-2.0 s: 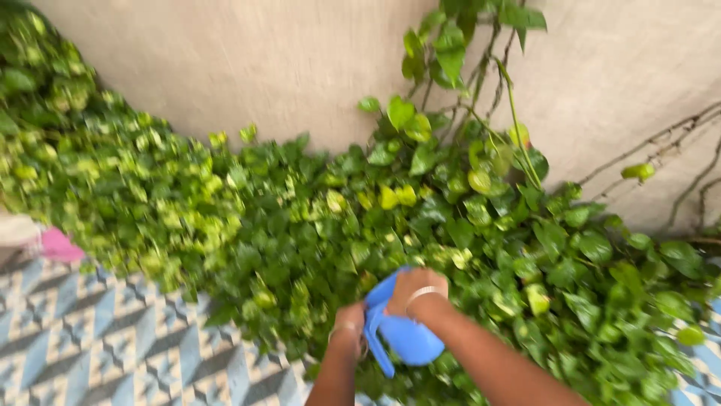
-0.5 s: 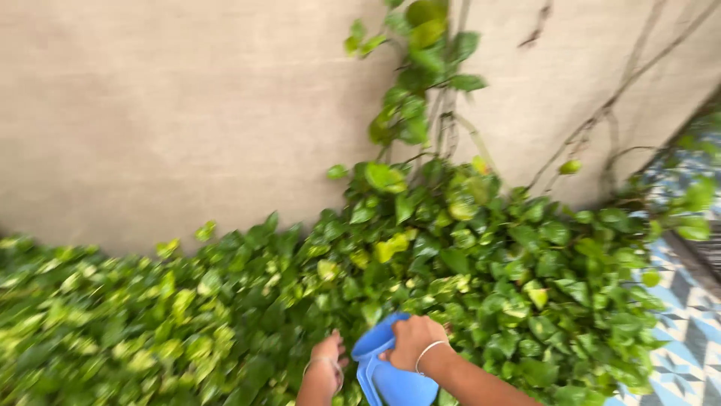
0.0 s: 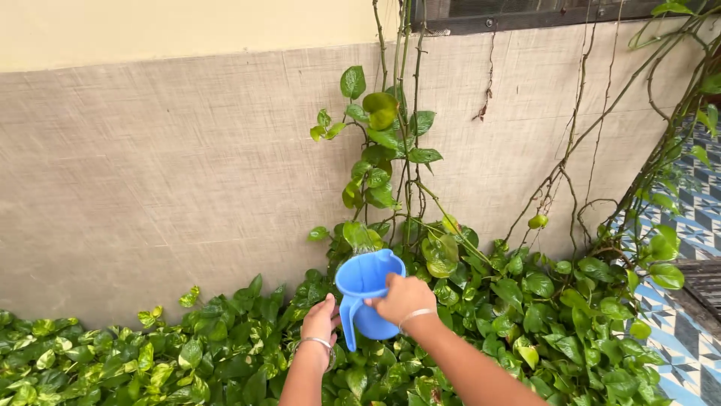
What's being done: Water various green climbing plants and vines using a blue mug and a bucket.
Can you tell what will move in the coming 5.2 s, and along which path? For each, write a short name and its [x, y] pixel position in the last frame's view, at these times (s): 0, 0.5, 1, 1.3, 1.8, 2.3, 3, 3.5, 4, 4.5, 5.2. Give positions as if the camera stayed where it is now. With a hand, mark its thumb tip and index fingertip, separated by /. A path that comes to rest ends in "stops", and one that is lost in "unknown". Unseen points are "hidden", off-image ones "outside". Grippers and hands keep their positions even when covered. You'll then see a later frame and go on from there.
blue plastic mug: [370, 295] [416, 338] [482, 220] [532, 104] [469, 84] [473, 256] [356, 251] [306, 330] [241, 364] [199, 341] outside
left hand: [330, 296]/[335, 301] [354, 289]/[354, 291] [329, 162]/[294, 162] [365, 113]/[341, 87] [393, 116]/[392, 94] [369, 217]/[350, 173] [277, 243]/[320, 235] [267, 340]/[277, 340] [232, 358]/[248, 355] outside outside
right hand: [367, 302]/[390, 295] [402, 327]/[430, 324] [464, 200]/[487, 165] [498, 99]/[532, 70] [450, 65]/[479, 36] [458, 203]/[489, 193] [361, 268]/[376, 233] [268, 353]/[281, 313] [228, 379]/[250, 339] [131, 382]/[144, 361] outside

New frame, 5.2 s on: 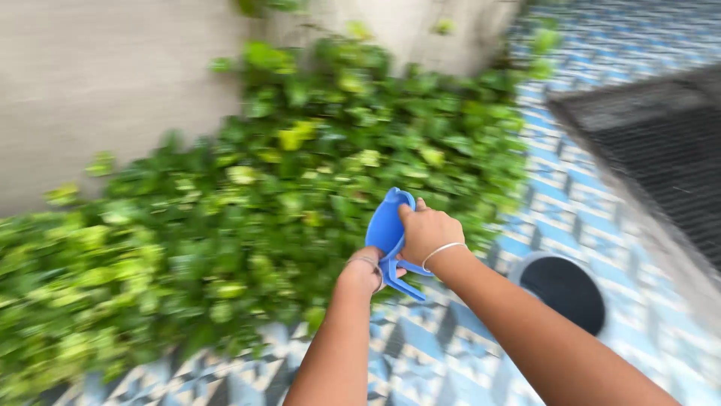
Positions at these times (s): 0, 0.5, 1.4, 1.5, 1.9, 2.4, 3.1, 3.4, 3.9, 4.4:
blue plastic mug: [392, 235] [554, 272] [603, 255] [601, 258] [565, 272] [557, 289] [534, 284] [544, 248] [545, 218] [463, 222]
left hand: [388, 247]/[395, 248] [526, 281]/[504, 268] [536, 277]/[524, 281] [549, 286]/[527, 283] [567, 300]/[535, 277] [556, 306]/[541, 296] [556, 302]/[529, 282] [516, 277]/[512, 287] [527, 243]/[509, 240] [444, 251]/[417, 253]
right hand: [399, 257]/[406, 217] [604, 312]/[608, 273] [620, 276]/[624, 267] [615, 273]/[618, 265] [574, 286]/[574, 275] [549, 293]/[546, 288] [553, 295]/[551, 290] [562, 265]/[563, 256] [592, 218]/[585, 203] [517, 210]/[498, 180]

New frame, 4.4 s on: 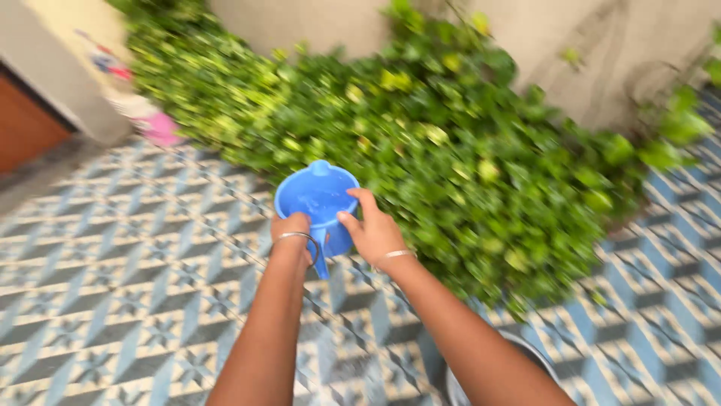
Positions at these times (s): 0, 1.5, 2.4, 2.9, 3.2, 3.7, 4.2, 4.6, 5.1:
blue plastic mug: [319, 205] [189, 122] [178, 66] [183, 65] [180, 71] [186, 49] [203, 76] [218, 85] [234, 96]
left hand: [306, 217]/[295, 206] [164, 116]/[181, 133] [184, 109]/[192, 117] [175, 89]/[183, 91] [177, 90]/[186, 93] [198, 87]/[204, 93] [230, 93]/[236, 102] [248, 119]/[250, 123] [251, 106]/[257, 117]
right hand: [341, 220]/[351, 194] [174, 134]/[194, 120] [171, 74]/[188, 65] [173, 68]/[192, 64] [171, 66]/[188, 64] [178, 54]/[197, 54] [198, 60]/[222, 71] [207, 88]/[229, 91] [236, 80]/[253, 95]

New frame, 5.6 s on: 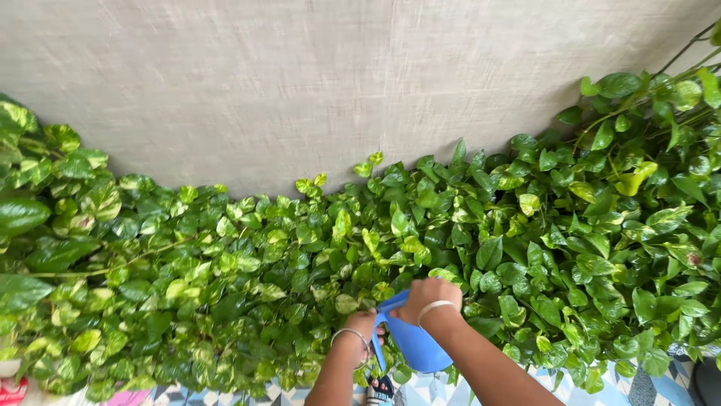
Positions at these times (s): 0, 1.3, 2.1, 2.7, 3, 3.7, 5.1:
blue plastic mug: [413, 334] outside outside outside [230, 367] outside outside
left hand: [373, 310]/[380, 321] [297, 405]/[301, 403] [309, 377]/[305, 370] [269, 398]/[266, 391] [246, 332]/[233, 307] outside/[387, 385] outside
right hand: [389, 312]/[418, 298] outside [315, 391]/[352, 377] outside [282, 322]/[282, 343] outside outside

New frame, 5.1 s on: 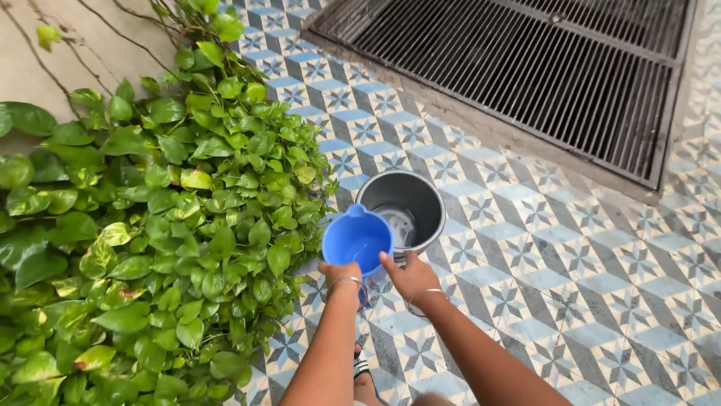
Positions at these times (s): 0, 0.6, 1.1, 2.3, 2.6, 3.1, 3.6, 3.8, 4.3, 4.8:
blue plastic mug: [358, 244] [387, 209] [401, 208] [416, 214] [401, 217] [372, 223] [352, 216] [322, 205] [186, 284] outside
grey plastic bucket: [400, 212] [400, 212] [400, 212] [414, 193] [412, 192] [390, 217] [357, 219] [357, 219] [357, 219] hidden
left hand: [352, 269]/[327, 269] [375, 218]/[365, 226] [381, 267]/[372, 281] [403, 185]/[397, 186] [399, 186]/[395, 187] [350, 222]/[345, 237] [338, 226]/[336, 236] [314, 235]/[306, 234] [156, 338]/[144, 333] outside
right hand: [378, 259]/[405, 252] [411, 210]/[403, 199] [411, 214]/[410, 204] [399, 239]/[394, 238] [397, 237]/[392, 234] [391, 230]/[388, 223] [378, 215]/[374, 206] [356, 200]/[352, 191] [236, 258]/[222, 241] outside

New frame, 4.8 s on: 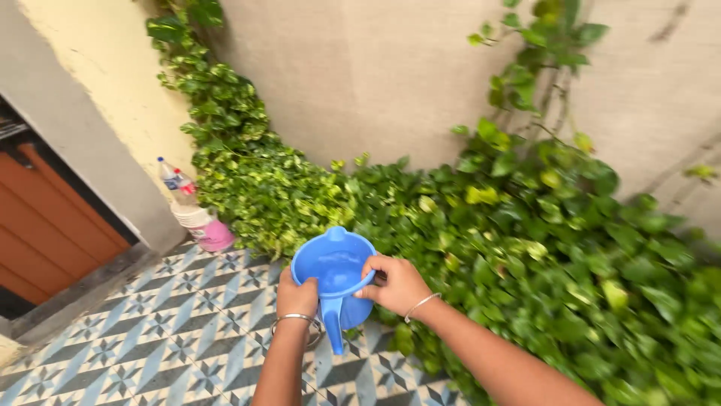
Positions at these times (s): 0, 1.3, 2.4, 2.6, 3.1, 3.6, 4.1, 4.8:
blue plastic mug: [336, 276] [366, 175] [293, 167] [276, 165] [221, 112] [222, 142] [203, 121] [225, 87]
left hand: [312, 278]/[305, 266] [314, 195]/[319, 199] [271, 172]/[275, 175] [263, 177]/[265, 182] [214, 133]/[222, 140] [219, 150]/[225, 154] [200, 147]/[212, 152] [259, 114]/[264, 113]
right hand: [358, 296]/[366, 281] [360, 171]/[367, 168] [282, 157]/[292, 155] [264, 155]/[277, 153] [222, 119]/[233, 115] [213, 128]/[230, 129] [203, 126]/[215, 121] [222, 81]/[240, 79]

